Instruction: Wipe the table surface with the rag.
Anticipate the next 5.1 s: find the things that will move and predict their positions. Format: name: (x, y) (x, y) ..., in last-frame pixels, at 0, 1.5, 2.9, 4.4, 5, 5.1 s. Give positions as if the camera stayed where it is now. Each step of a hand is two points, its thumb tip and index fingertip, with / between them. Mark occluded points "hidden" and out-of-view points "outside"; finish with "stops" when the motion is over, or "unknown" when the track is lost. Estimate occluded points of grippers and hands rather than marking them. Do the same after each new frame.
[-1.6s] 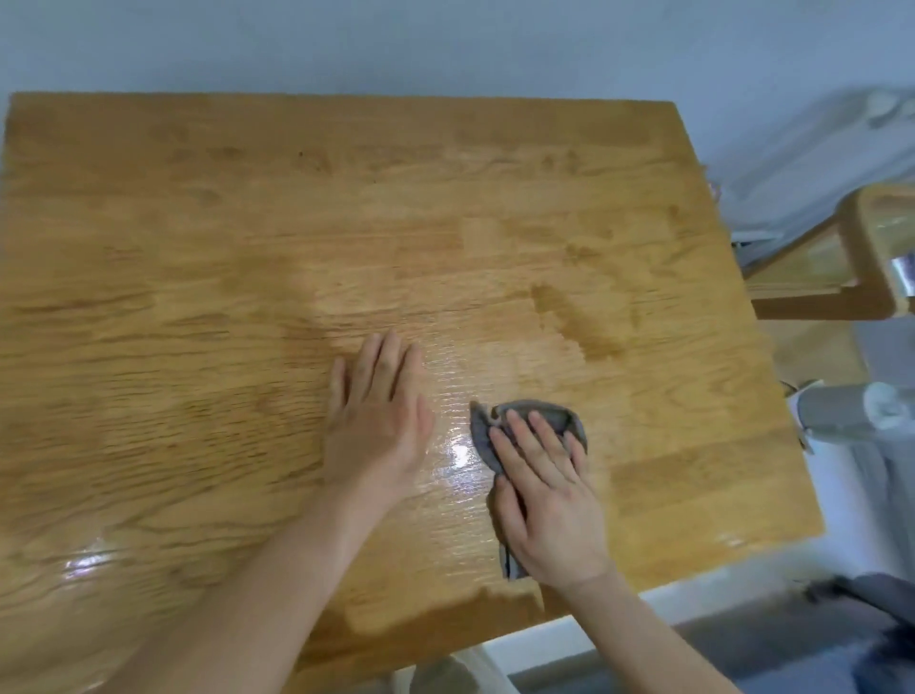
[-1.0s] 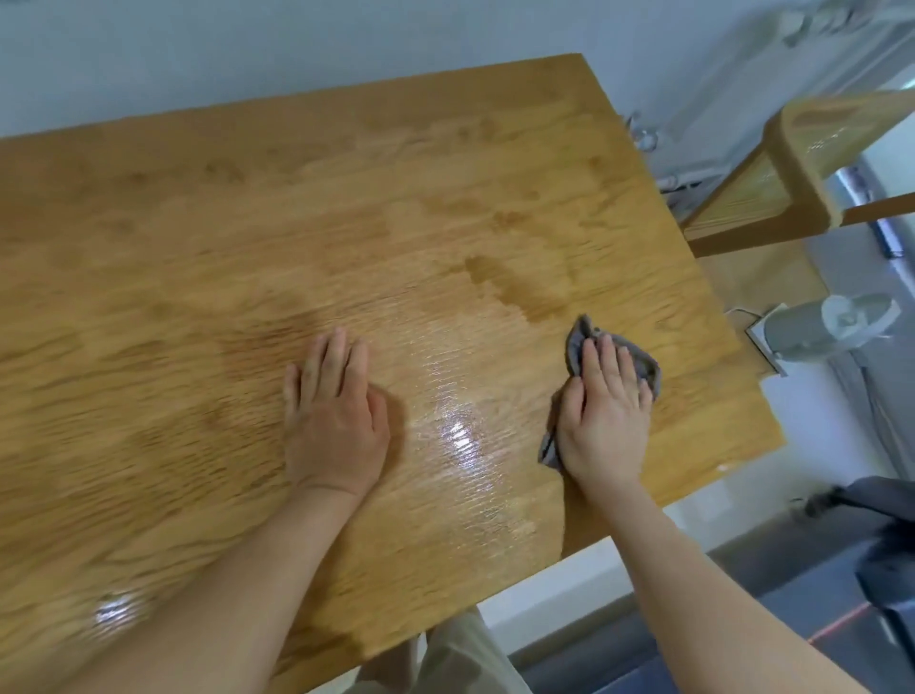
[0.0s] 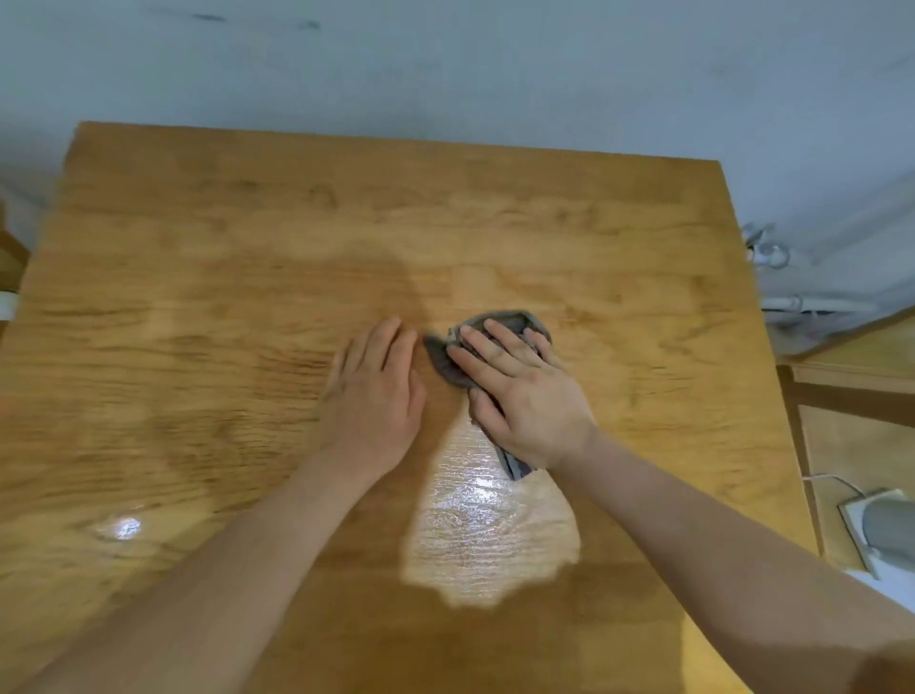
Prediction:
gray striped rag: (489, 355) (496, 338) (531, 408) (600, 300) (638, 246) (631, 211)
left hand: (410, 369)/(405, 335) (423, 327)/(411, 288) (424, 325)/(412, 284) (528, 452)/(527, 395) (577, 323)/(565, 303) (574, 320)/(563, 301)
right hand: (475, 387)/(459, 349) (497, 390)/(460, 364) (538, 452)/(506, 419) (560, 310)/(567, 274) (606, 257)/(606, 225) (596, 225)/(596, 196)

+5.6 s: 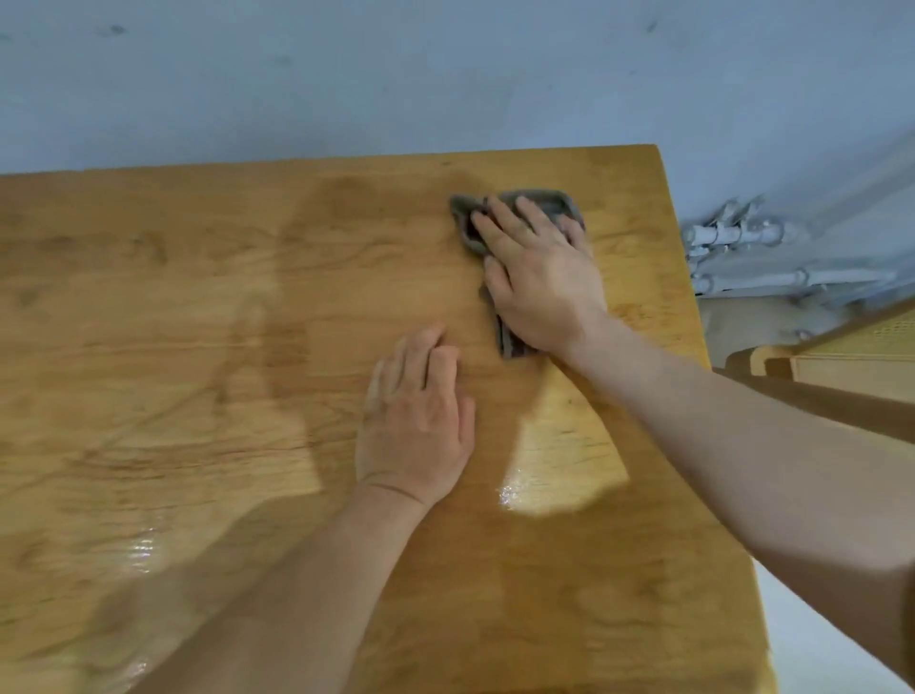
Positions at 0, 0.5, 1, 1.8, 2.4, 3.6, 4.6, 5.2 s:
gray striped rag: (515, 236) (532, 221) (562, 461) (660, 402) (594, 187) (595, 186) (620, 200) (639, 308)
left hand: (454, 389)/(450, 365) (457, 389)/(450, 358) (453, 391)/(449, 360) (510, 367)/(509, 323) (520, 358)/(516, 318) (522, 355)/(516, 314) (587, 369)/(577, 323) (588, 379)/(577, 336)
right hand: (491, 260)/(481, 225) (516, 245)/(497, 209) (548, 516)/(520, 461) (626, 428)/(621, 373) (618, 149)/(623, 148) (607, 157)/(616, 149) (654, 141)/(630, 179) (678, 240)/(659, 286)

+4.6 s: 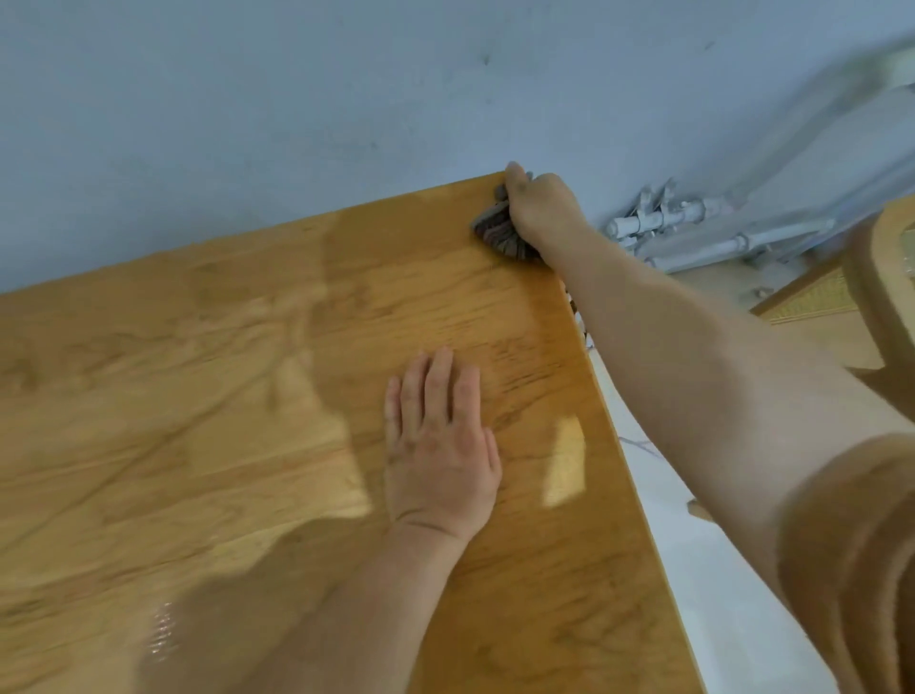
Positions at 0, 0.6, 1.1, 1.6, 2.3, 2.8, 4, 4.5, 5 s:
gray striped rag: (500, 229) (532, 338) (619, 586) (573, 470) outside outside outside outside outside
left hand: (474, 420)/(463, 371) (476, 431)/(467, 383) (472, 432)/(467, 383) (575, 641)/(561, 554) (570, 636)/(561, 549) (570, 634)/(561, 547) outside/(533, 656) outside outside
right hand: (514, 169)/(508, 206) (550, 267)/(549, 312) (635, 508)/(641, 560) (600, 403)/(595, 442) (694, 652)/(685, 692) (700, 677)/(693, 692) outside outside outside

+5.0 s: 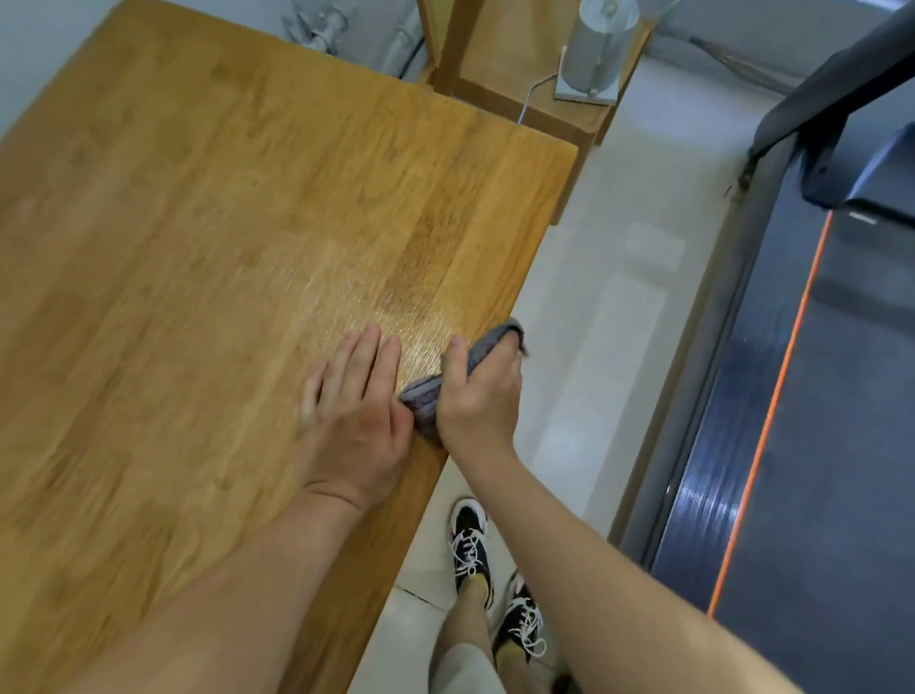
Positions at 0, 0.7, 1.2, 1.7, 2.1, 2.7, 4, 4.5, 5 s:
gray striped rag: (446, 384) (420, 479) (390, 534) (359, 592) outside outside outside outside outside
left hand: (392, 394)/(386, 338) (374, 394)/(385, 346) (214, 684)/(227, 601) (210, 693)/(221, 605) (206, 685)/(223, 612) outside outside outside outside
right hand: (456, 334)/(485, 335) (415, 456)/(440, 442) (426, 493)/(433, 486) (388, 548)/(393, 546) outside outside outside outside outside

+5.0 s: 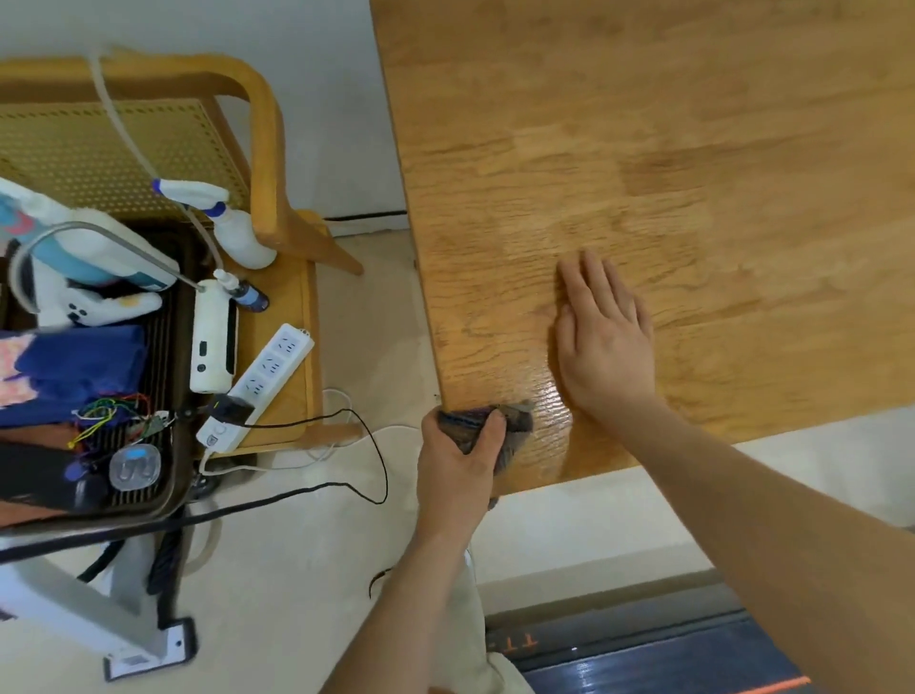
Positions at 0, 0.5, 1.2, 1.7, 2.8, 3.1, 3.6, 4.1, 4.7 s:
gray striped rag: (483, 434) (453, 198) (432, 111) outside outside (486, 6) outside (498, 3) outside
left hand: (498, 409)/(462, 401) (459, 175)/(423, 189) (434, 85)/(427, 123) outside (526, 22)/outside (456, 97)/(455, 90) (492, 72)/(467, 71) (489, 80)/(467, 73) (490, 81)/(467, 70)
right hand: (568, 305)/(567, 260) (563, 297)/(561, 264) (518, 131)/(515, 106) (516, 130)/(514, 102) (531, 126)/(520, 123) (524, 5)/outside (429, 15)/outside outside/(497, 26) outside

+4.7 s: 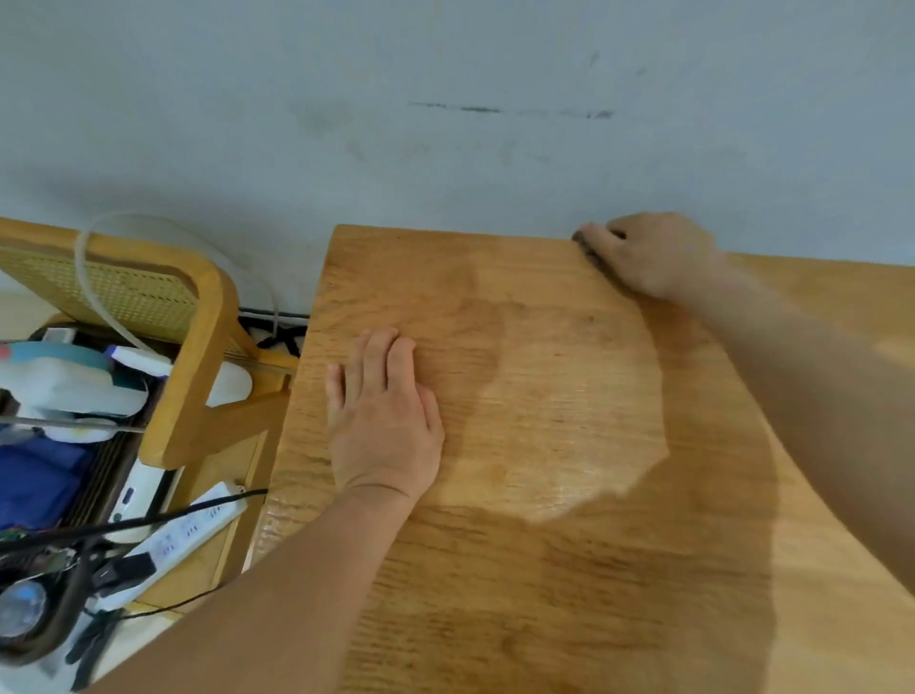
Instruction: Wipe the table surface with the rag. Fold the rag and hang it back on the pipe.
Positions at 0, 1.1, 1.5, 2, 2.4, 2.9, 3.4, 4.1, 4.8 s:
gray striped rag: (598, 258) (615, 246) outside (814, 274) outside outside outside outside outside
left hand: (415, 383)/(405, 348) (750, 421)/(706, 344) (749, 422)/(698, 355) (912, 446)/(901, 378) outside outside outside outside outside
right hand: (587, 226)/(611, 258) (624, 240)/(623, 256) outside/(908, 279) (807, 294)/(792, 250) outside outside outside outside outside

